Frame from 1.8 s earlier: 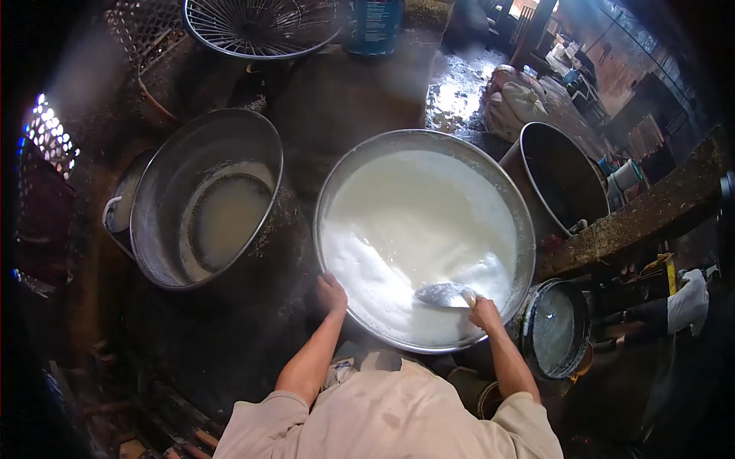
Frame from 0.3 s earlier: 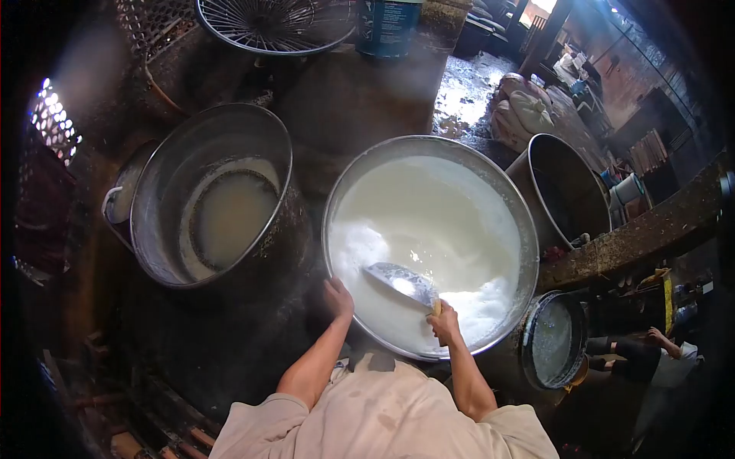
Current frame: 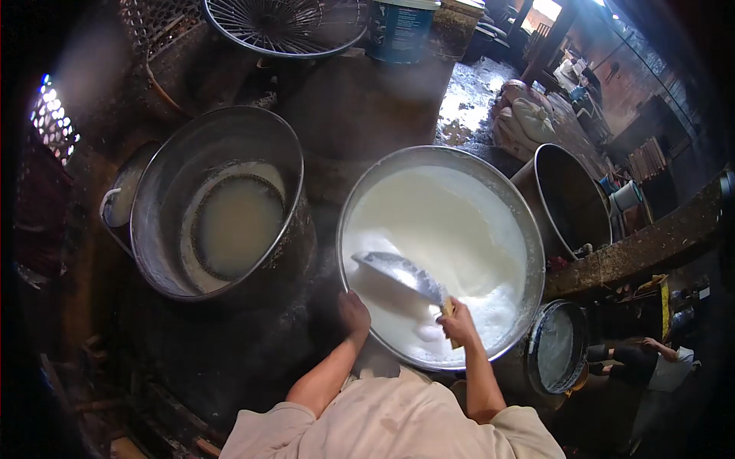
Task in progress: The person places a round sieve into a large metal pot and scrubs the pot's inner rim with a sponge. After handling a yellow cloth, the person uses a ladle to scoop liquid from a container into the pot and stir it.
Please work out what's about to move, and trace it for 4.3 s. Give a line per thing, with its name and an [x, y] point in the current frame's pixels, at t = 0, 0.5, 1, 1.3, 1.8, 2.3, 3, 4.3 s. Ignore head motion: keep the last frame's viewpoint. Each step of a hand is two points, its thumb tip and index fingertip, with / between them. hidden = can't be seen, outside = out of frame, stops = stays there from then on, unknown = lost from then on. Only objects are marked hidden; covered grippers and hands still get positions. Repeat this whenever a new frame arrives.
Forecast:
wide metal ladle with wooden handle: [402, 277] [403, 230] [440, 294] [474, 318] [528, 257] [468, 284] [401, 288] [466, 318]
right hand: [441, 317]/[441, 301] [435, 246]/[437, 236] [465, 309]/[467, 302] [505, 333]/[504, 325] [554, 288]/[555, 276] [494, 307]/[494, 300] [443, 328]/[443, 313] [494, 333]/[494, 325]

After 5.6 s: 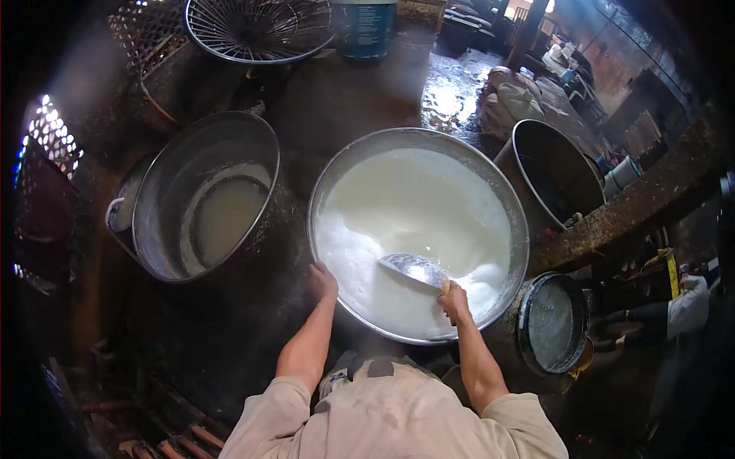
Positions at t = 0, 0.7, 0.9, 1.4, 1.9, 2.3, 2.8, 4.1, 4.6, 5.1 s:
wide metal ladle with wooden handle: [413, 271] [352, 294] [325, 289] [568, 232] [582, 301] [555, 306] [552, 302] [457, 253] [422, 252] [538, 230]
left hand: [321, 261]/[316, 266] [301, 317]/[307, 313] [305, 333]/[311, 329] [333, 336]/[337, 333] [362, 297]/[343, 299] [374, 306]/[364, 312] [367, 308]/[355, 316] [337, 294]/[334, 300] [336, 292]/[334, 299] [333, 289]/[330, 294]
right hand: [445, 296]/[446, 288] [382, 346]/[387, 332] [358, 356]/[367, 335] [495, 315]/[494, 312] [576, 337]/[588, 325] [541, 335]/[543, 336] [535, 331]/[535, 331] [459, 310]/[462, 310] [419, 300]/[422, 298] [540, 277]/[546, 279]

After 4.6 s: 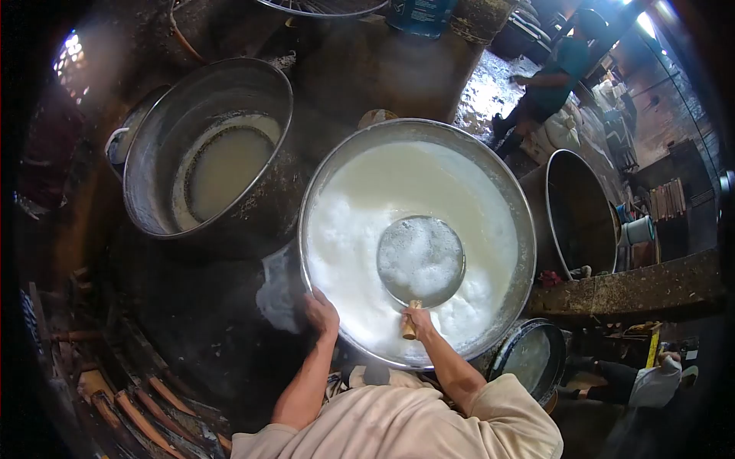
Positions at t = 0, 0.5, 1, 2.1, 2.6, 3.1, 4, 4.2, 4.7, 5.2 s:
wide metal ladle with wooden handle: [420, 262] [547, 273] [551, 353] [542, 351] [541, 342] [445, 279] [504, 264] [562, 300] [539, 350] [516, 343]
left hand: [316, 289]/[313, 294] [315, 283]/[310, 285] [319, 288]/[310, 292] [329, 311]/[321, 309] [320, 291]/[316, 295] [324, 306]/[325, 312] [324, 303]/[323, 307] [323, 296]/[320, 299] [335, 301]/[327, 306] [367, 327]/[346, 332]
right hand: [404, 311]/[407, 310] [534, 324]/[539, 326] [544, 381]/[548, 380] [520, 385]/[521, 385] [526, 391]/[530, 391] [431, 336]/[433, 336] [502, 313]/[506, 315] [545, 345]/[552, 347] [529, 375]/[529, 378] [490, 369]/[490, 369]

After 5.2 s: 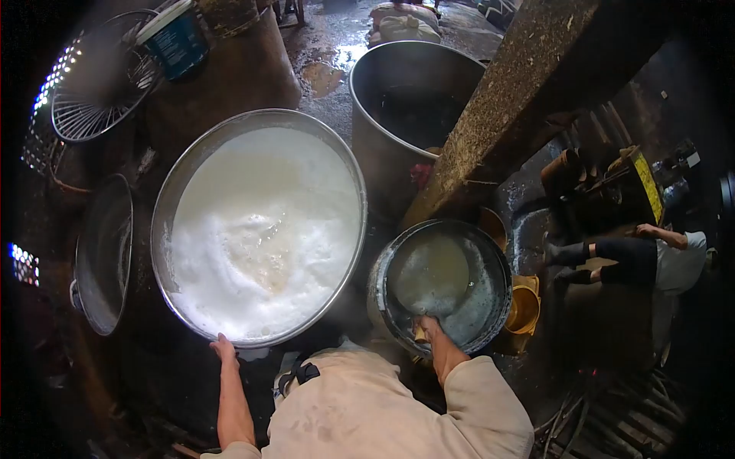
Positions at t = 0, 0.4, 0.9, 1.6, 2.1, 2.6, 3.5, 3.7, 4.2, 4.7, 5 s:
wide metal ladle with wooden handle: [430, 277] [443, 278] [416, 284] [243, 264] [246, 263] [374, 201] [429, 276] [435, 276] [442, 275] [399, 284] [303, 276]
left hand: [217, 332]/[215, 342] [211, 333]/[213, 340] [188, 318]/[195, 317] [189, 329]/[196, 333] [185, 329]/[192, 333] [182, 323]/[191, 326] [219, 333]/[219, 342] [224, 335]/[225, 341] [210, 334]/[214, 338] [187, 314]/[195, 315] [187, 320]/[193, 326]
right hand: [413, 319]/[413, 319] [438, 329]/[440, 329] [429, 347]/[432, 345] [257, 315]/[258, 315] [257, 308]/[260, 307] [384, 267]/[403, 266] [412, 309]/[410, 311] [413, 313]/[414, 314] [439, 328]/[441, 328] [417, 348]/[422, 348] [326, 339]/[327, 340]

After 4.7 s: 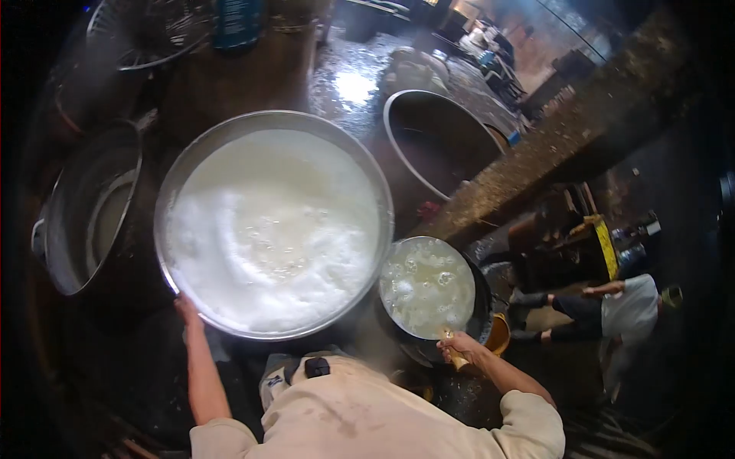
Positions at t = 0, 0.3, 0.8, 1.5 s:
wide metal ladle with wooden handle: [427, 288] [348, 268] [256, 242] [283, 240]
left hand: [181, 290]/[187, 293] [183, 295]/[186, 305] stops
right hand: [438, 344]/[442, 344] [361, 331]/[362, 332] [257, 294]/[257, 294] [287, 289]/[289, 288]

